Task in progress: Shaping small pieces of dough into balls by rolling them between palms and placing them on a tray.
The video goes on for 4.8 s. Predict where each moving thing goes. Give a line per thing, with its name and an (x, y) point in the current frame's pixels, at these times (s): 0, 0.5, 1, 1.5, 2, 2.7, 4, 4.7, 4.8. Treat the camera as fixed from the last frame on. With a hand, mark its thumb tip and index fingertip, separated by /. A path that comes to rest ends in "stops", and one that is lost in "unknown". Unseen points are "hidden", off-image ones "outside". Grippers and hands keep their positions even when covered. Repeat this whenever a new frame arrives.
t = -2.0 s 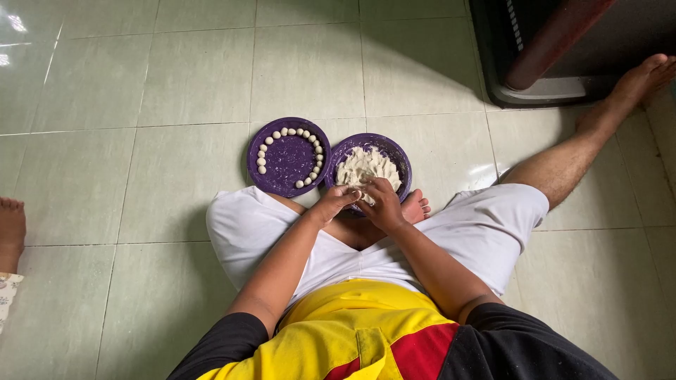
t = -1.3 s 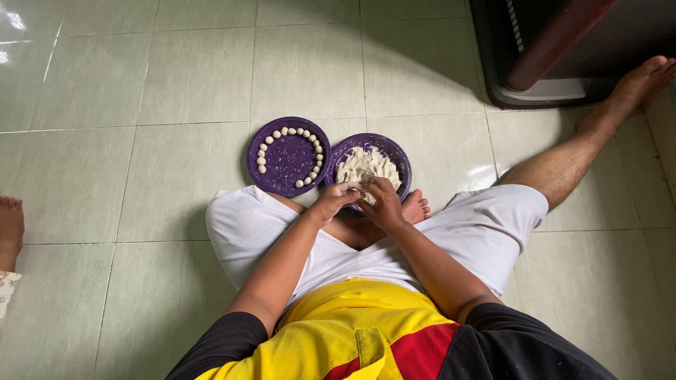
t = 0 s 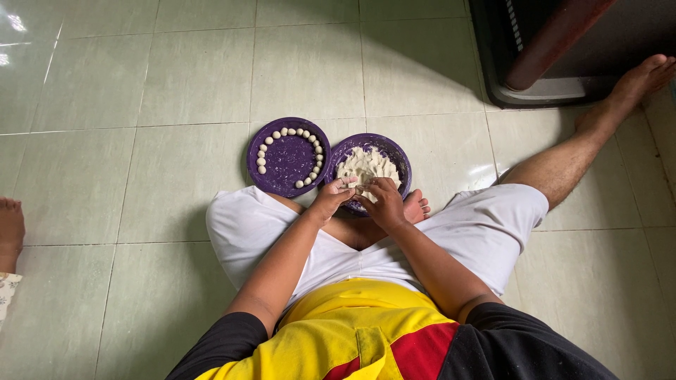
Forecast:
small white dough ball: (356, 190) (356, 187) (341, 196) (345, 172) hidden hidden (370, 180) hidden hidden
left hand: (355, 190)/(355, 177) (355, 190)/(356, 175) (317, 161)/(334, 161) (303, 129)/(318, 121) (284, 141)/(313, 92) (339, 136)/(333, 76) (333, 172)/(333, 91) (330, 177)/(326, 116) (340, 189)/(334, 124)
right hand: (356, 198)/(362, 190) (356, 198)/(364, 186) (344, 200)/(345, 197) (367, 163)/(380, 134) (363, 139)/(369, 89) (421, 165)/(407, 89) (417, 162)/(421, 91) (398, 170)/(408, 111) (399, 171)/(404, 112)

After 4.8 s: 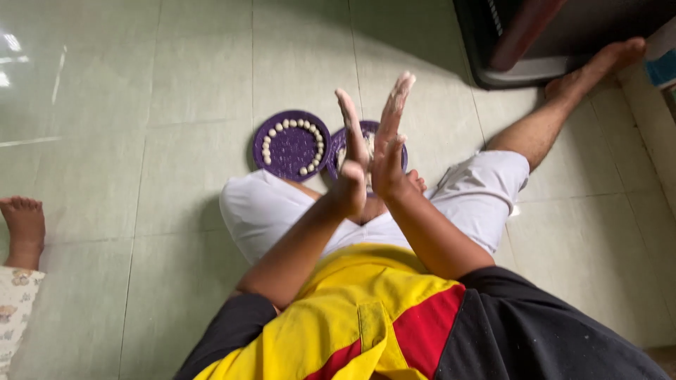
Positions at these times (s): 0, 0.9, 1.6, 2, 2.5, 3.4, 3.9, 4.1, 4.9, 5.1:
small white dough ball: hidden hidden hidden hidden hidden (268, 117) (271, 145) (272, 152) (288, 155) (293, 156)
left hand: (347, 158)/(338, 98) (350, 177)/(360, 111) (333, 131)/(327, 92) (340, 134)/(335, 98) (342, 140)/(334, 112) (266, 120)/(277, 135) (273, 152)/(272, 154) (270, 152)/(274, 157) (300, 137)/(299, 125) (346, 154)/(344, 139)
right hand: (400, 140)/(403, 86) (401, 149)/(400, 94) (395, 144)/(384, 97) (393, 139)/(387, 89) (373, 132)/(375, 100) (289, 73)/(294, 58) (260, 110)/(266, 121) (271, 123)/(274, 128) (335, 119)/(337, 107) (379, 142)/(378, 123)

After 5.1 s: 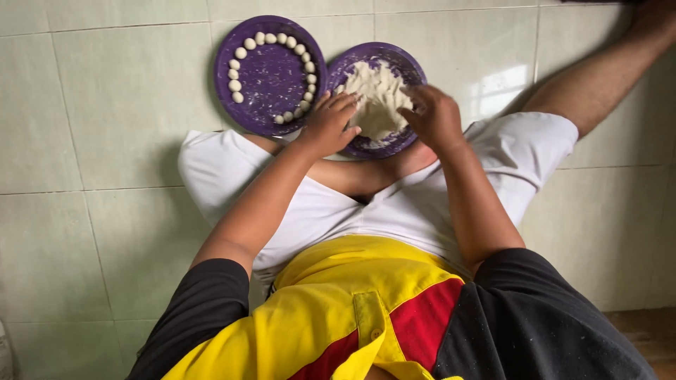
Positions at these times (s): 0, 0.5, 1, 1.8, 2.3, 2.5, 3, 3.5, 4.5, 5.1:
small white dough ball: hidden hidden hidden (383, 144) (382, 150) (382, 139) (372, 133) stops
left hand: (358, 126)/(356, 104) (376, 146)/(372, 127) (373, 144)/(368, 128) (373, 143)/(369, 127) (376, 153)/(378, 134) (380, 146)/(377, 130) (372, 135)/(359, 111) (374, 138)/(365, 119) (372, 131)/(373, 133) (373, 130)/(372, 130)
right hand: (400, 113)/(403, 89) (392, 138)/(386, 113) (392, 127)/(391, 115) (392, 146)/(392, 136) (378, 159)/(382, 149) (376, 149)/(383, 141) (372, 153)/(378, 136) (370, 150)/(378, 135) stops

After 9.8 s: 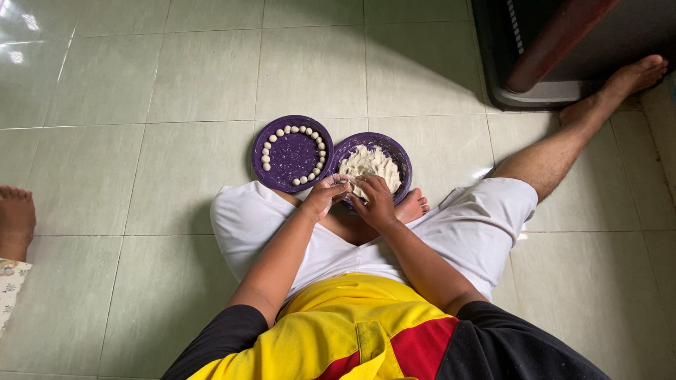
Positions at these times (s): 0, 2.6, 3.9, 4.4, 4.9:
left hand: (350, 184)/(348, 176) (360, 210)/(367, 176) (311, 162)/(318, 142) (331, 180)/(320, 161) (299, 170)/(296, 148)
right hand: (349, 195)/(354, 182) (363, 219)/(388, 169) (337, 211)/(346, 157) (332, 180)/(336, 136) (325, 187)/(320, 157)

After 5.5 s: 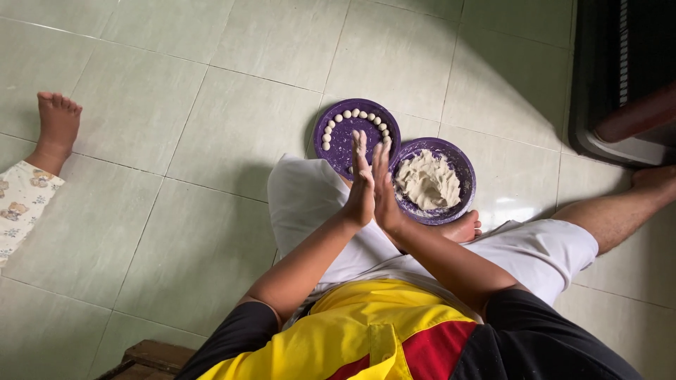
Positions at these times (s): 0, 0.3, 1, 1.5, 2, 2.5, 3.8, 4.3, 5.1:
small white dough ball: hidden hidden (362, 155) (355, 157) (350, 158) (352, 159) (343, 175) stops
left hand: (363, 171)/(357, 146) (361, 177)/(360, 147) (380, 166)/(365, 160) (344, 157)/(341, 156) (352, 170)/(348, 170) (358, 169)/(352, 172) (406, 206)/(408, 181) (408, 218)/(401, 191) (413, 209)/(404, 194)
right hand: (388, 175)/(386, 143) (411, 164)/(404, 132) (430, 142)/(407, 126) (372, 124)/(376, 112) (365, 187)/(366, 170) (372, 176)/(371, 170) (414, 215)/(417, 192) (419, 208)/(421, 190) (419, 202)/(420, 188)

